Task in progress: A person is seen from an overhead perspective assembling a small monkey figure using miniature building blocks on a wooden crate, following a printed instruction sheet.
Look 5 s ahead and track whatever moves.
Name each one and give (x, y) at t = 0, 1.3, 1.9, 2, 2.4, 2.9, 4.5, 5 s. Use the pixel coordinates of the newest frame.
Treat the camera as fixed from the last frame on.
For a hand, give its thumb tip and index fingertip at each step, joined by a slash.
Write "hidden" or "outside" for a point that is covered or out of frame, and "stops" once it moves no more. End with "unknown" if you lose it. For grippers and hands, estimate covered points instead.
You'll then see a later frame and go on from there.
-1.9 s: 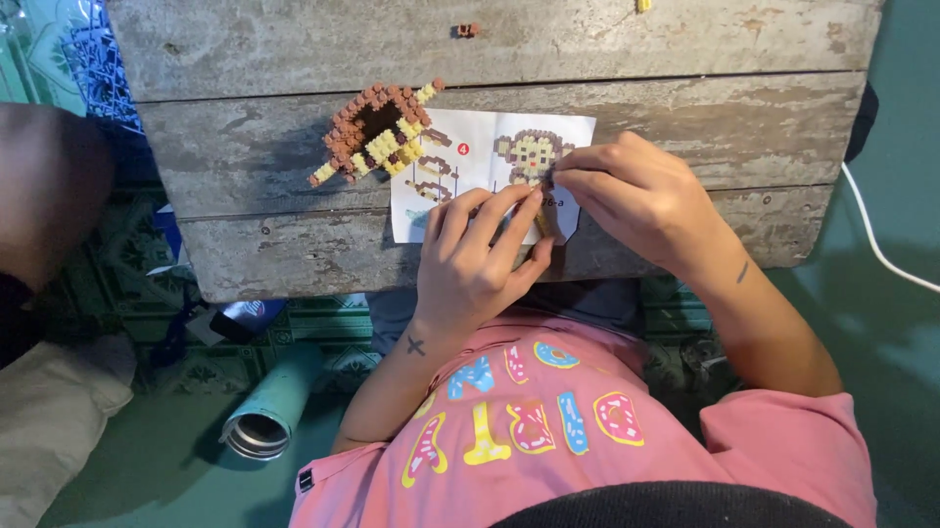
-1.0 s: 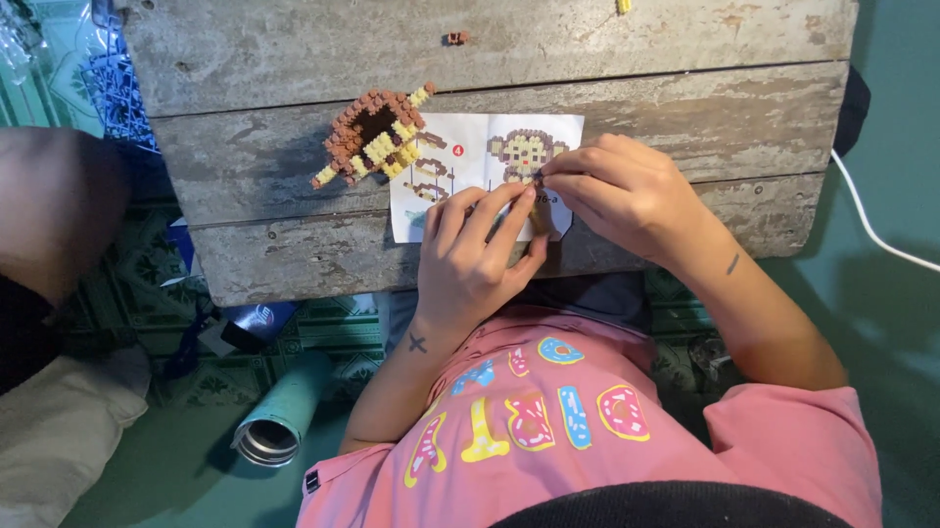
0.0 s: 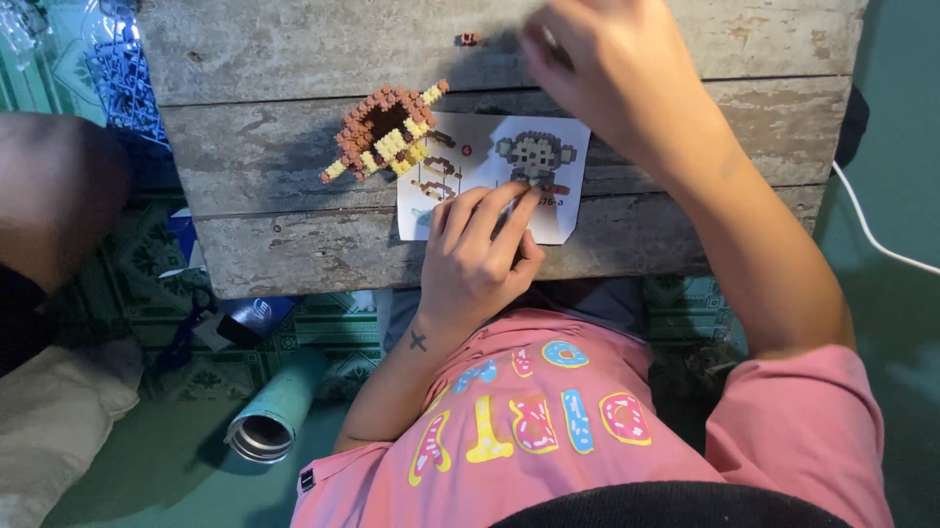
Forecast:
right hand: (537, 47)/(561, 65) (549, 196)/(549, 200) (550, 197)/(549, 200) (551, 199)/(550, 202) (553, 201)/(557, 204) (553, 196)/(548, 191) unknown

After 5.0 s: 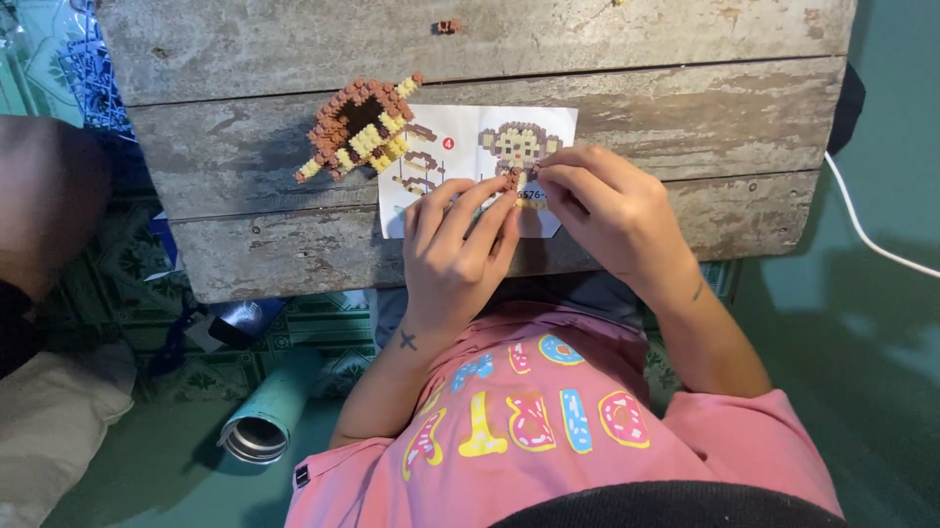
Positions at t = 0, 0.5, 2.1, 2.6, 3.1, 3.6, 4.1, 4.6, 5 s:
tiny brown block: hidden hidden hidden hidden (534, 17) (550, 63) stops
tiny brown block: hidden hidden hidden hidden hidden (569, 116) (540, 165) (531, 165) (532, 165)

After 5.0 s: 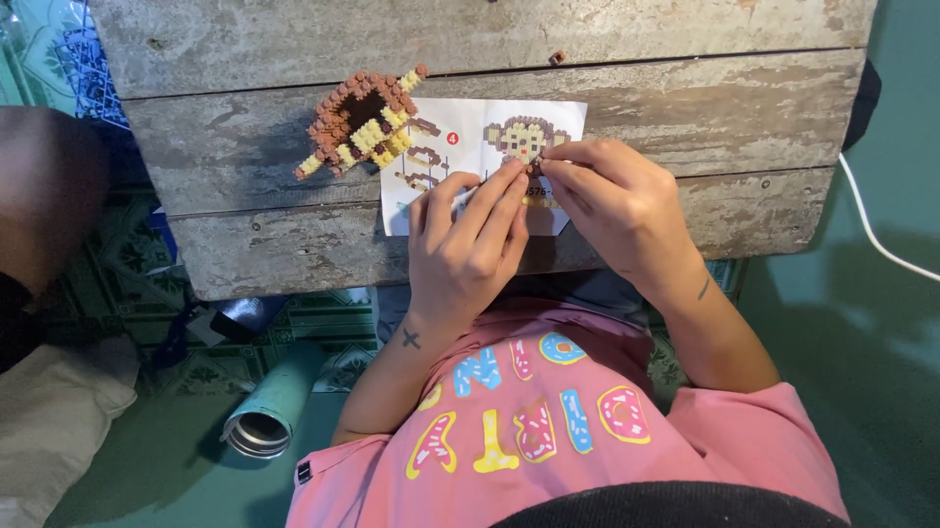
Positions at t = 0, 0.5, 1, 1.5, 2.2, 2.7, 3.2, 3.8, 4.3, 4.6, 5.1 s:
tiny brown block: (558, 57) (558, 57) (572, 69) (546, 85) (563, 155) (553, 164) (547, 162) hidden hidden hidden hidden
left hand: (521, 201)/(526, 175) (509, 197)/(524, 177) (513, 196)/(526, 177) (512, 196)/(524, 177) (514, 196)/(523, 176) (521, 199)/(523, 177) (522, 201)/(525, 176) (515, 201)/(541, 163) (517, 199)/(540, 164) (519, 201)/(538, 169) (515, 199)/(534, 173)
right hand: (558, 164)/(549, 168) (582, 104)/(574, 93) (597, 71)/(579, 71) (571, 90)/(565, 72) (576, 159)/(573, 158) (561, 167)/(561, 171) (558, 164)/(558, 168) outside/(571, 1) unknown

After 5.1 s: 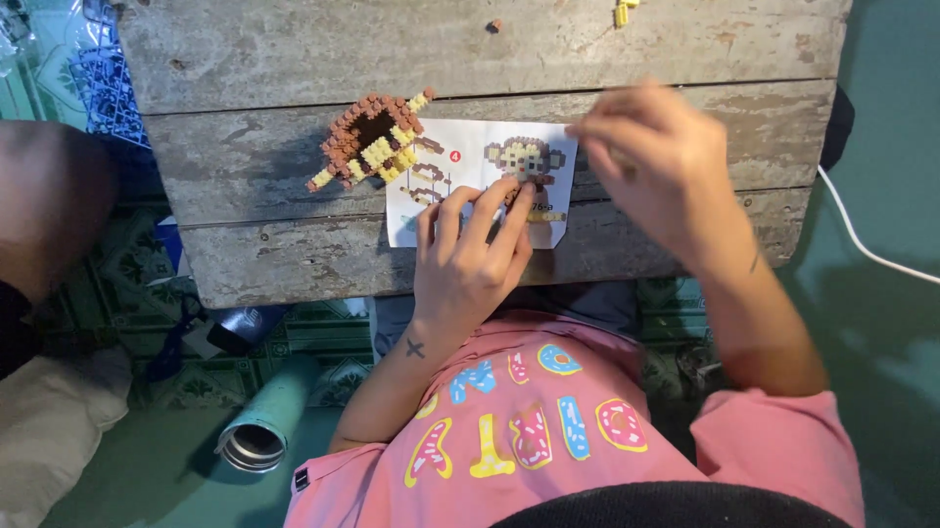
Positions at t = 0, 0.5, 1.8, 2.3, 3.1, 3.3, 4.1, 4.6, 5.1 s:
tiny brown block: (568, 131) (555, 186) hidden hidden hidden hidden hidden hidden hidden
right hand: (581, 130)/(576, 130) (568, 185)/(562, 193) unknown

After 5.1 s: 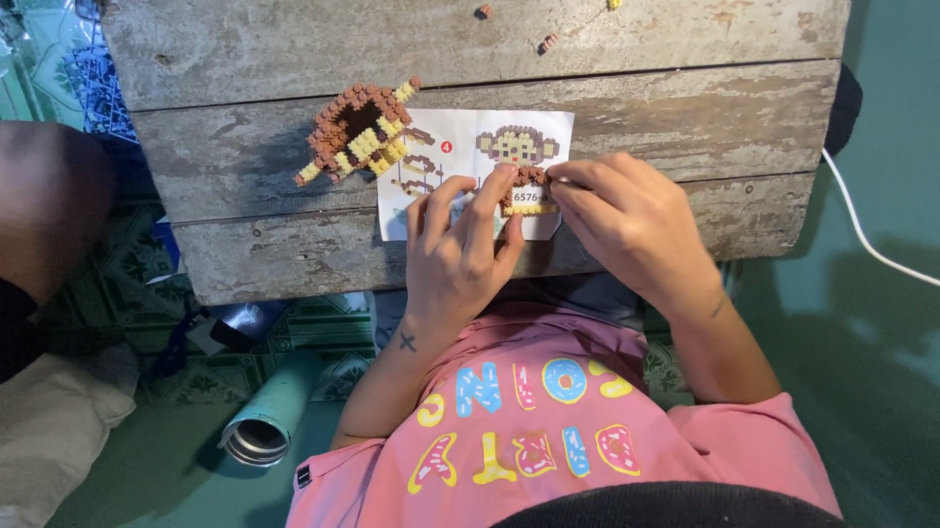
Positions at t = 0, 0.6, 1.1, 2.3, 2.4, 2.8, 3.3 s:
tiny brown block: (548, 43) (546, 38) (579, 180) (546, 175) stops
left hand: (514, 213)/(510, 163) (514, 204)/(508, 171) (542, 221)/(518, 184) (535, 225)/(534, 194) stops
right hand: (563, 187)/(561, 189) (570, 48)/(551, 39) (588, 175)/(588, 178) (560, 178)/(554, 184) stops

